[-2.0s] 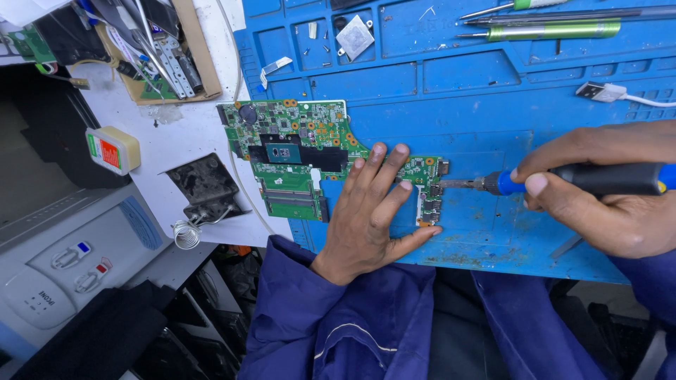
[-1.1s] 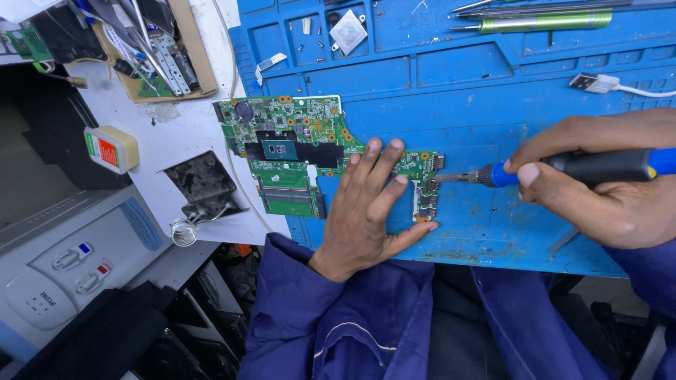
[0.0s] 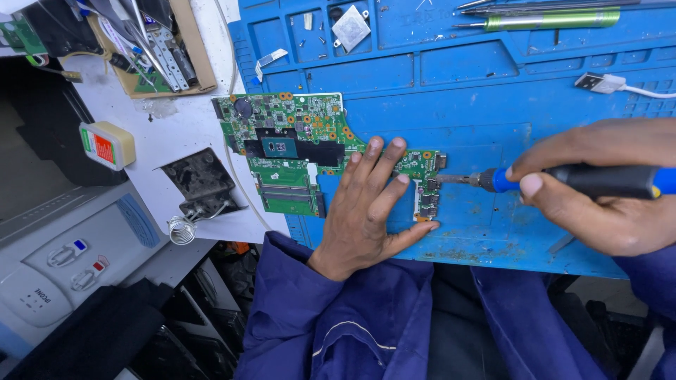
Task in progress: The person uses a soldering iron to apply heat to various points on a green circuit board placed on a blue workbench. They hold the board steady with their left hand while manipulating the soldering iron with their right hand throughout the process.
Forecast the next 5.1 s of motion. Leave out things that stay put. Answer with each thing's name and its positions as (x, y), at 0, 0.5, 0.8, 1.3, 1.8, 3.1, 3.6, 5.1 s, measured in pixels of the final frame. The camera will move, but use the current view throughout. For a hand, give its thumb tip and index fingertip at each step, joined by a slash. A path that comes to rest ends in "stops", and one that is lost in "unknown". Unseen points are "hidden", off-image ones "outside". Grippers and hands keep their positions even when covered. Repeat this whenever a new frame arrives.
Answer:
blue and black soldering iron: (562, 179) (559, 193) (561, 188) (567, 170) (576, 168) (591, 167) (586, 153) (583, 155)
right hand: (522, 188)/(504, 169) (521, 203)/(501, 183) (517, 189)/(509, 174) (556, 162)/(543, 153) (573, 159)/(560, 150) (602, 153)/(581, 150) (598, 134)/(576, 137) (594, 135)/(573, 136)

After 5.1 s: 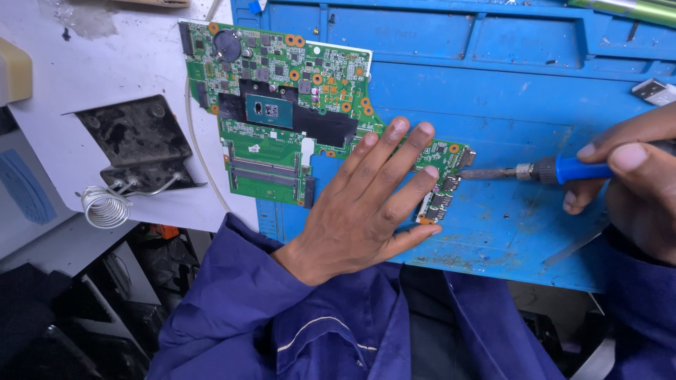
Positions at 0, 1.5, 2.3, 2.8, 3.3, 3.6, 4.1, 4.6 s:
blue and black soldering iron: (605, 169) (606, 177) (621, 162) (626, 160) (627, 156) stops
right hand: (626, 150)/(595, 149) (621, 166)/(591, 162) (628, 147)/(606, 149) (631, 147)/(607, 151) (637, 141)/(605, 145) (636, 143)/(603, 145) (636, 140)/(607, 143) (636, 140)/(610, 144)

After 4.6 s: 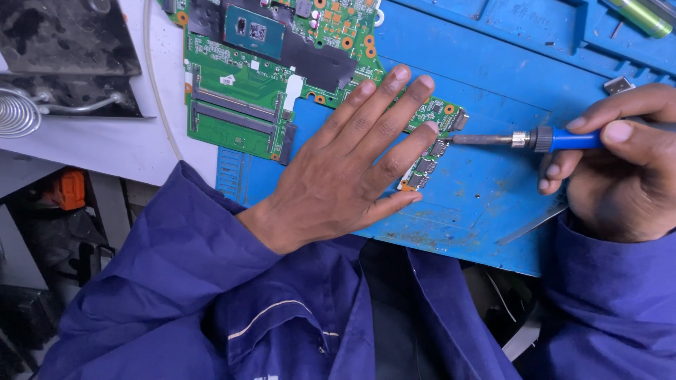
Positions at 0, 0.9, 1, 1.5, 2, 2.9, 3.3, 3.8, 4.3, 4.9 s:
blue and black soldering iron: (596, 139) (596, 141) (595, 141) (593, 152) (592, 151) (588, 145) (587, 138) (563, 133) (585, 120) (567, 124)
left hand: (429, 189)/(436, 129) (427, 190)/(434, 129) (427, 191)/(434, 129) (424, 193)/(433, 130) (427, 190)/(433, 129) (421, 197)/(436, 129) (415, 201)/(426, 120) (415, 200)/(431, 113) (414, 201)/(430, 113) (411, 199)/(422, 115)
right hand: (606, 124)/(580, 129) (610, 124)/(582, 128) (610, 125)/(581, 129) (609, 141)/(580, 137) (608, 140)/(582, 137) (535, 143)/(547, 129) (535, 144)/(527, 128) (523, 143)/(509, 124) (540, 135)/(533, 109) (532, 133)/(517, 116)

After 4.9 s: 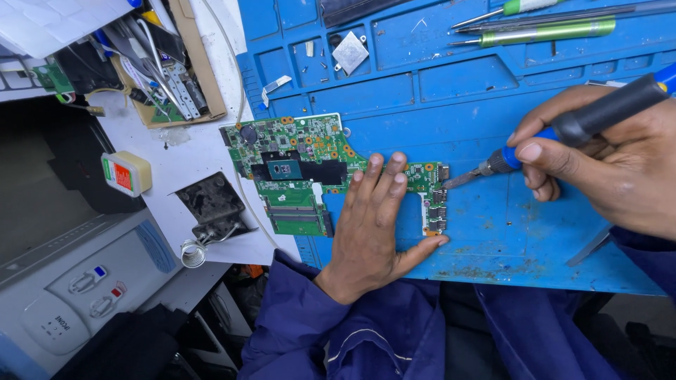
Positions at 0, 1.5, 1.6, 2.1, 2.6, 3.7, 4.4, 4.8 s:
blue and black soldering iron: (565, 132) (565, 136) (571, 135) (591, 150) (593, 164) (591, 170) stops
right hand: (526, 154)/(512, 139) (525, 157)/(513, 141) (533, 159)/(517, 139) (562, 163)/(543, 135) (559, 180)/(545, 167) (560, 189)/(538, 174) (557, 183)/(557, 169) (560, 186)/(556, 172)

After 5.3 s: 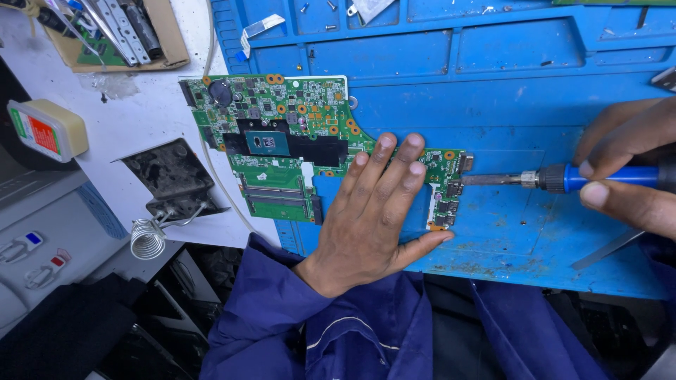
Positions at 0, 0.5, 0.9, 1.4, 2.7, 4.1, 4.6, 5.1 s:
blue and black soldering iron: (624, 177) (625, 179) (626, 179) (628, 179) (635, 178) (643, 175) stops
right hand: (582, 189)/(577, 169) (584, 190)/(576, 173) (585, 189)/(579, 172) (588, 187)/(586, 171) (593, 185)/(594, 169) (617, 181)/(614, 170) (621, 181)/(616, 171) (622, 179)/(619, 163)

